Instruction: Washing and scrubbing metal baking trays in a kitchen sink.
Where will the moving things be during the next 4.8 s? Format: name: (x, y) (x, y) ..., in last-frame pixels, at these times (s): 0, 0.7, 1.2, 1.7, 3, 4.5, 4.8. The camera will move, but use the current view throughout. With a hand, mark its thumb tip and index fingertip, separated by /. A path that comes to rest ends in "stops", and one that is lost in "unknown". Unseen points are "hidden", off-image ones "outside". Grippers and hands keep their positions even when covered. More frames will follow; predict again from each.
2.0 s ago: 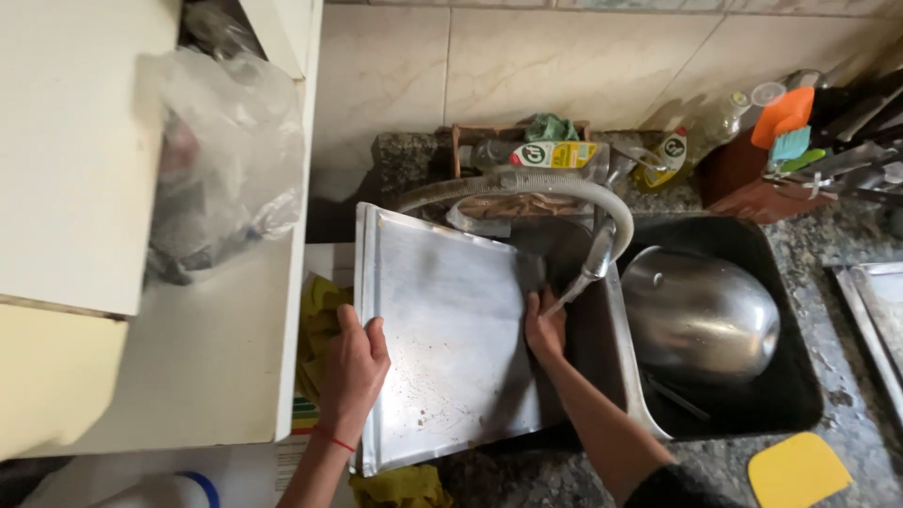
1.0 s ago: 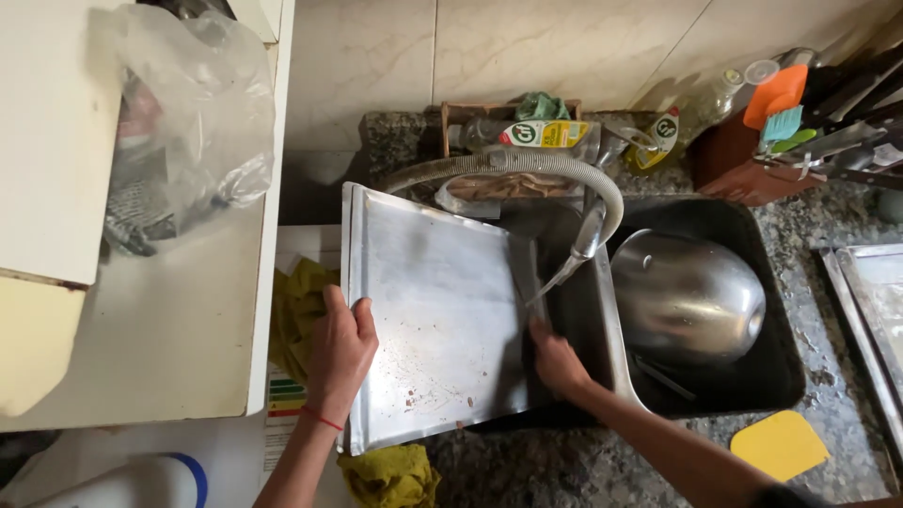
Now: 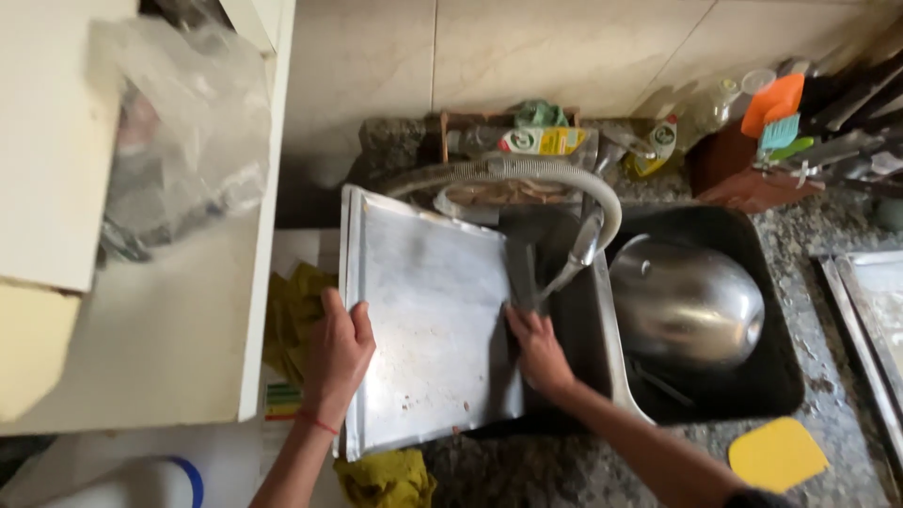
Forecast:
steel wool scrubber: (516, 313) (417, 292) (465, 317) (428, 365) (522, 384) (440, 304) (438, 309)
right hand: (529, 351)/(510, 307) (440, 318)/(417, 284) (466, 322)/(462, 316) (447, 366)/(436, 362) (530, 401)/(523, 401) (438, 315)/(436, 315) (438, 320)/(436, 319)

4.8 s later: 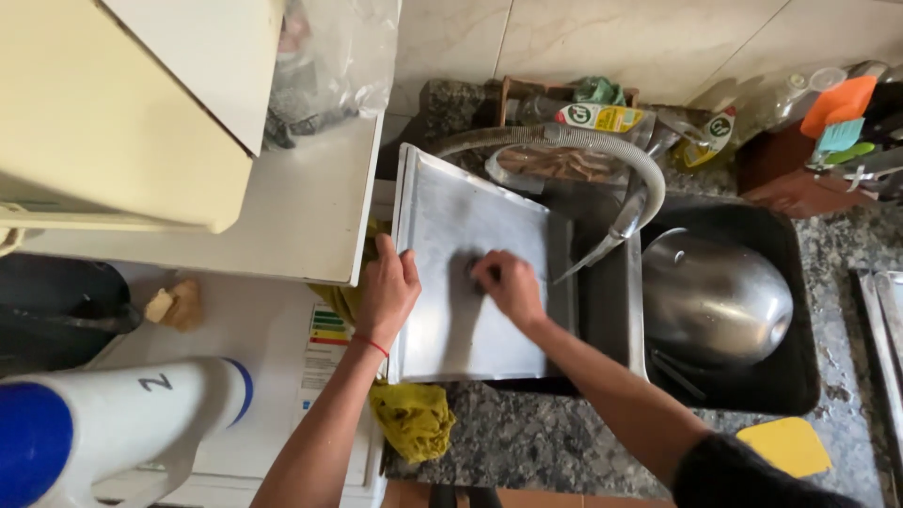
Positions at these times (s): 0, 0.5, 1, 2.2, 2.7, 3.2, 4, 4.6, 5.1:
steel wool scrubber: (480, 268) (440, 347) (413, 304) (490, 204) (509, 216) (455, 297) (500, 242) (436, 289) (442, 296)
left hand: (411, 253)/(394, 253) (409, 252)/(393, 253) (390, 245)/(392, 266) (419, 260)/(392, 256) (415, 252)/(396, 256) (398, 247)/(393, 256) stops
right hand: (479, 279)/(477, 277) (445, 366)/(445, 361) (426, 329)/(408, 299) (468, 236)/(486, 195) (484, 223)/(514, 203) (450, 351)/(455, 293) (479, 280)/(493, 242) (421, 363)/(433, 292) (429, 371)/(440, 301)

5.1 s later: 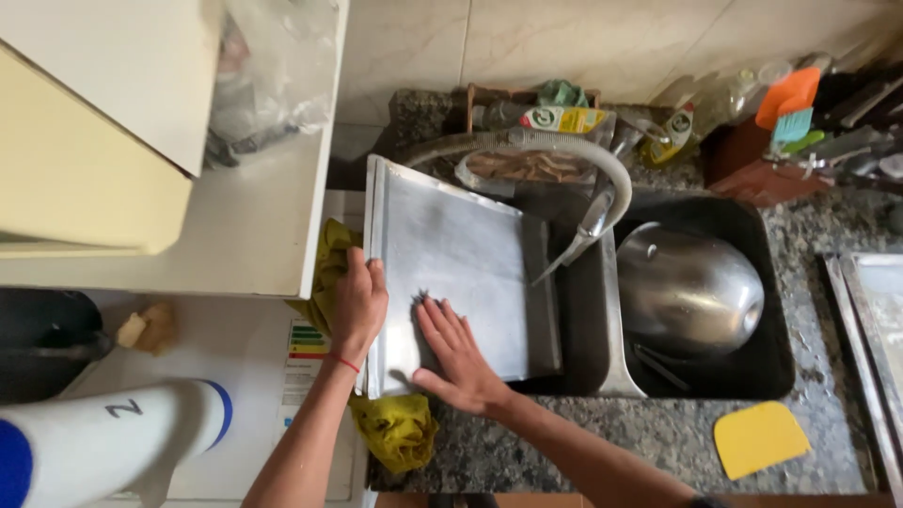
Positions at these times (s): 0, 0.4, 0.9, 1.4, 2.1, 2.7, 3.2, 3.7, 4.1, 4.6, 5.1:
yellow cleaning cloth: (397, 430) (397, 430) (397, 430) (397, 430) (397, 430) (574, 330) (540, 249) (511, 273) (437, 340) (514, 248) (471, 338)
steel wool scrubber: (423, 302) (431, 308) (399, 304) (546, 344) hidden hidden hidden hidden hidden hidden hidden
left hand: (377, 257)/(370, 261) (377, 258)/(370, 263) (372, 256)/(370, 264) (384, 258)/(378, 267) (366, 304)/(346, 284) (388, 308)/(377, 287) (371, 273)/(358, 262) (384, 278)/(378, 264) (375, 274)/(367, 254) (376, 282)/(364, 256) (379, 282)/(367, 258)
right hand: (412, 377)/(422, 306) (419, 383)/(429, 313) (400, 366)/(394, 300) (552, 353)/(546, 345) (499, 371)/(500, 345) (581, 282)/(570, 280) (551, 226)/(560, 220) (504, 291)/(511, 284) (441, 384)/(430, 368) (512, 261)/(519, 241) (473, 352)/(463, 339)

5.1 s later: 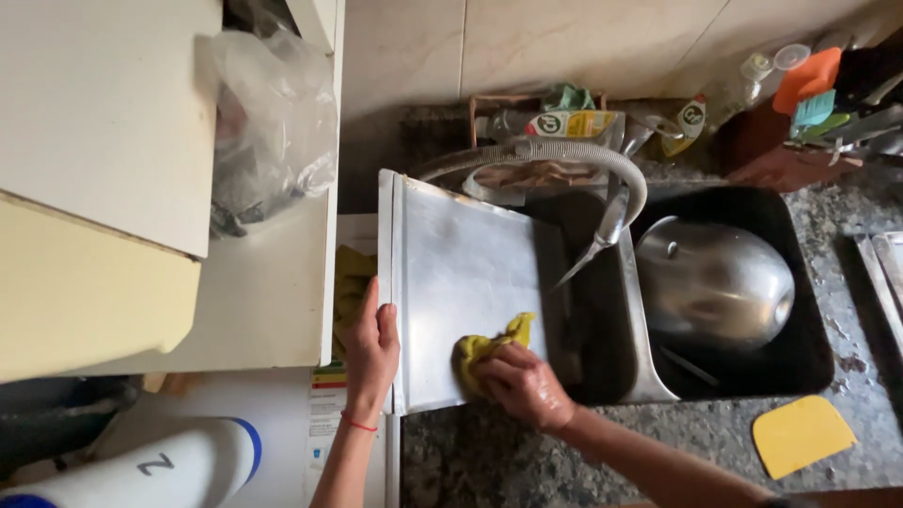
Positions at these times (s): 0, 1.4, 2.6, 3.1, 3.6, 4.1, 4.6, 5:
yellow cleaning cloth: (488, 358) (448, 279) (509, 246) (448, 340) (562, 332) (490, 235) (434, 288) (543, 316)
right hand: (491, 371)/(480, 358) (419, 284)/(405, 250) (496, 255)/(493, 228) (441, 399)/(422, 385) (566, 356)/(556, 349) (469, 228)/(472, 211) (417, 331)/(409, 297) (530, 358)/(524, 339)

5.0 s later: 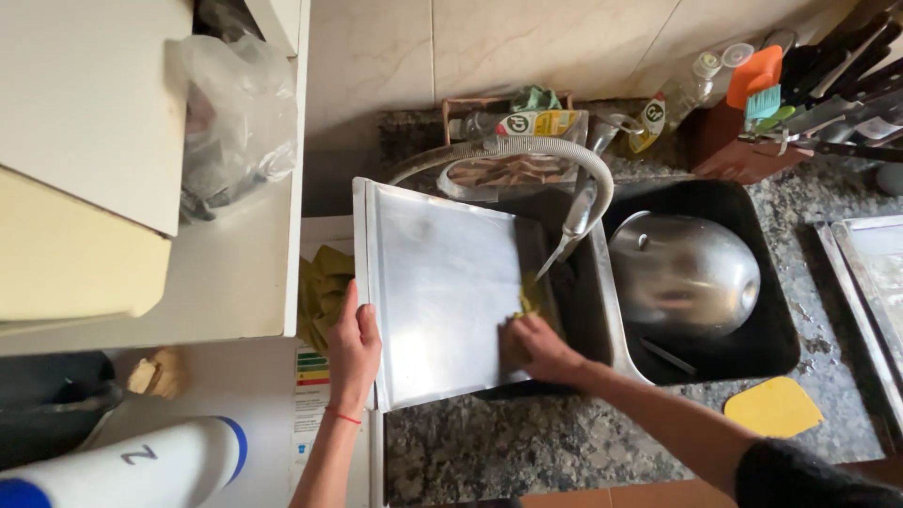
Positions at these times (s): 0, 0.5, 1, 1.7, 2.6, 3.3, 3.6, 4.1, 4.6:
yellow cleaning cloth: (526, 313) (520, 246) (564, 280) (561, 267) (558, 305) (564, 295) (560, 297) (570, 314) (558, 334)
left hand: (369, 306)/(354, 282) (473, 305)/(476, 303) (533, 238)/(557, 250) (545, 254)/(568, 248) (559, 318)/(554, 321) (561, 299)/(543, 280) (563, 319)/(535, 297) (525, 293)/(572, 279) (382, 309)/(378, 303)
right hand: (516, 355)/(510, 337) (525, 238)/(533, 225) (584, 291)/(582, 279) (572, 234)/(537, 225) (563, 265)/(564, 282) (596, 235)/(600, 222) (585, 296)/(586, 297) (611, 307)/(558, 292) (580, 311)/(562, 301)

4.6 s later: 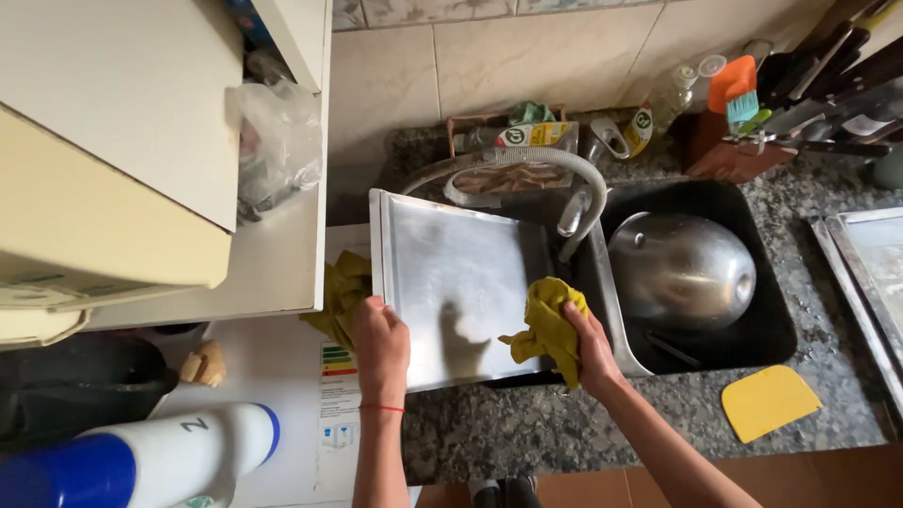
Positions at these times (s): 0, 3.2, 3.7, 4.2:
metal baking tray: (468, 289) (470, 364) (534, 340) (522, 349)
yellow cleaning cloth: (550, 327) (652, 269) (529, 405) (667, 245)
left hand: (388, 306)/(385, 302) outside/(416, 504) (475, 458)/(469, 397) (455, 456)/(452, 426)
right hand: (569, 305)/(554, 297) (651, 281)/(651, 253) (514, 501)/(490, 403) (645, 255)/(645, 217)

